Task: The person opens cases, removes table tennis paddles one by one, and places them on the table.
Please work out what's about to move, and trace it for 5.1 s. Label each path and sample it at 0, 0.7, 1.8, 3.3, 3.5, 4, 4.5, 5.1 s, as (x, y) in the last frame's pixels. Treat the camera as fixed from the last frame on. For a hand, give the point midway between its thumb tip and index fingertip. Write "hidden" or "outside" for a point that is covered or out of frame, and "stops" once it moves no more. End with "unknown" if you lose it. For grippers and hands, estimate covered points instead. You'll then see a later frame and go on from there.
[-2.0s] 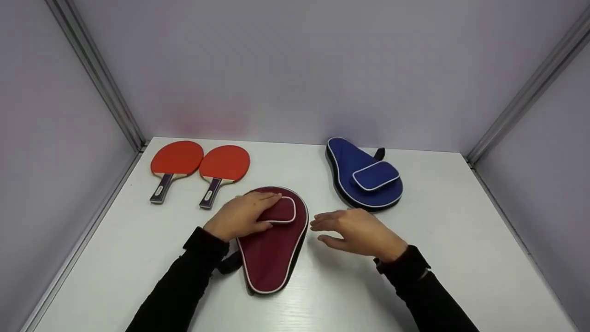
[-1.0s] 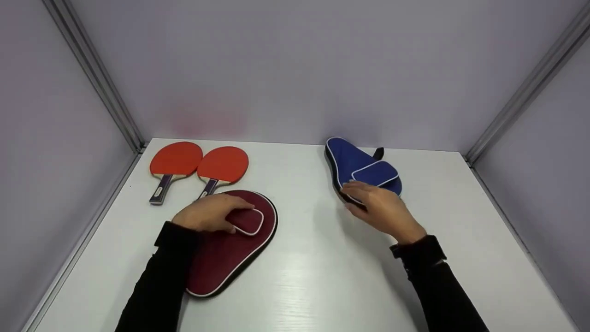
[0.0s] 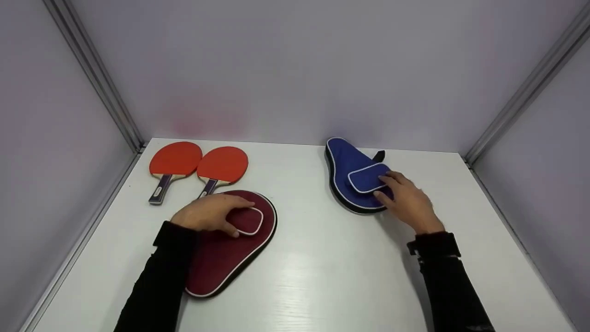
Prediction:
blue paddle case: (357, 178) (347, 179) (327, 186) (320, 197) (319, 198) (318, 193) stops
left hand: (248, 218) (259, 205) (321, 195) (324, 204) (324, 203) (325, 197) stops
right hand: (378, 184) (364, 189) (340, 199) (356, 216) (357, 217) (363, 211) (362, 222) (336, 234)

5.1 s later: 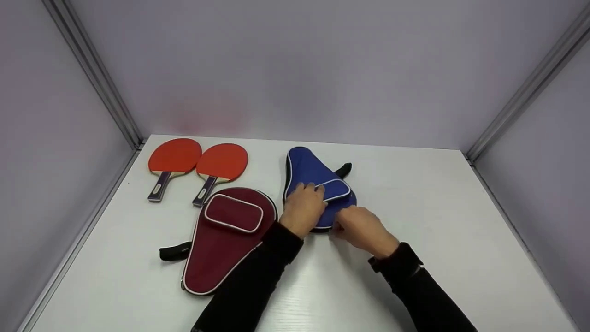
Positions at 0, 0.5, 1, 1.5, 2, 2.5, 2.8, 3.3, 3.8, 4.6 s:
blue paddle case: (318, 190) (321, 190) (330, 198) (340, 202) (342, 203) (341, 200) (338, 195) (336, 186) stops
left hand: (324, 193) (331, 196) (345, 205) (346, 211) (324, 206) (325, 201) (326, 197) (327, 189) stops
right hand: (337, 232) (358, 224) (380, 212) (390, 206) (387, 204) (389, 205) (391, 204) (388, 206) (376, 209) (358, 210)

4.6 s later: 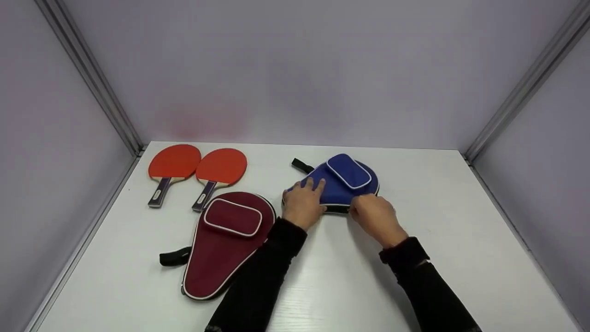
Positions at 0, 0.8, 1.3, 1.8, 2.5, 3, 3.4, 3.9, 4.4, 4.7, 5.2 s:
blue paddle case: (334, 187) (337, 198) (335, 200) (332, 198) (328, 190) (327, 188) (326, 189) (319, 194) (316, 199) stops
left hand: (326, 193) (341, 223) (342, 233) (341, 226) (337, 217) (337, 215) (337, 216) (343, 221) (344, 219) (333, 209) (322, 206)
right hand: (356, 212) (374, 203) (372, 203) (368, 205) (364, 206) (364, 213) (370, 222) (374, 219) (373, 206) stops

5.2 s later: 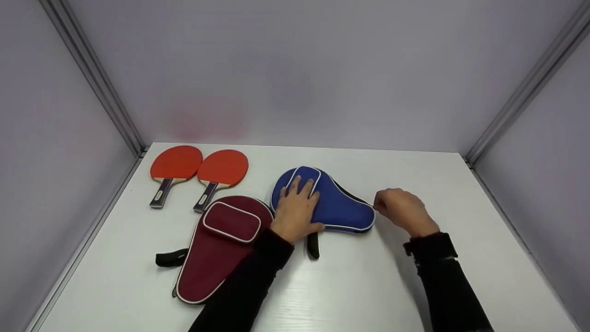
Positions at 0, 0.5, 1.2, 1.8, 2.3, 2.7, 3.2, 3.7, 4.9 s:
blue paddle case: (319, 201) (320, 198) (321, 193) (321, 193) (324, 200) (335, 224) (350, 251) (345, 239) (337, 227)
left hand: (322, 207) (323, 204) (325, 198) (325, 198) (325, 207) (328, 227) (335, 253) (330, 232) (345, 247)
right hand: (377, 208) (381, 214) (381, 219) (369, 219) (370, 202) (366, 201) (361, 204) (364, 199) (359, 186)

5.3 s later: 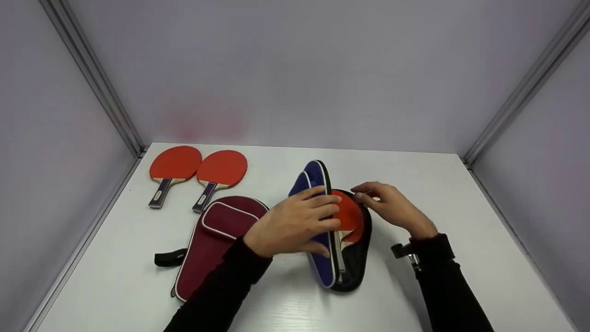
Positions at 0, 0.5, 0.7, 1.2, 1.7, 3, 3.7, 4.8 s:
blue paddle case: (330, 229) (325, 236) (321, 236) (309, 240) stops
red paddle with grey handle: (343, 219) (343, 219) (343, 219) (343, 219) (343, 219) (325, 209) (334, 188) (393, 145)
left hand: (331, 238) (306, 224) (300, 221) (287, 231) stops
right hand: (353, 193) (351, 198) (348, 198) (346, 202) (340, 212) (338, 244) (368, 192) (422, 158)

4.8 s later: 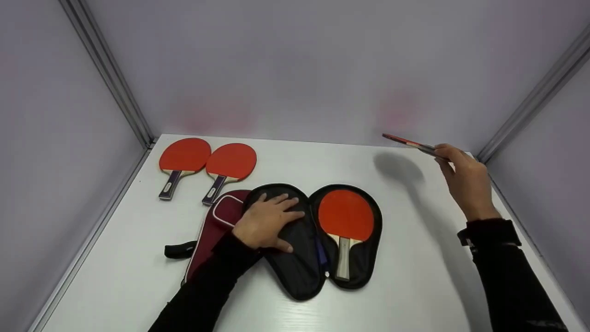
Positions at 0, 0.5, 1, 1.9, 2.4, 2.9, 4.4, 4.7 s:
red paddle with grey handle: (409, 143) (429, 143) (442, 151) (447, 157) (450, 167) (450, 171) stops
right hand: (436, 156) (451, 154) (463, 156) (463, 168) (459, 188) (457, 194) (371, 205) (360, 222)

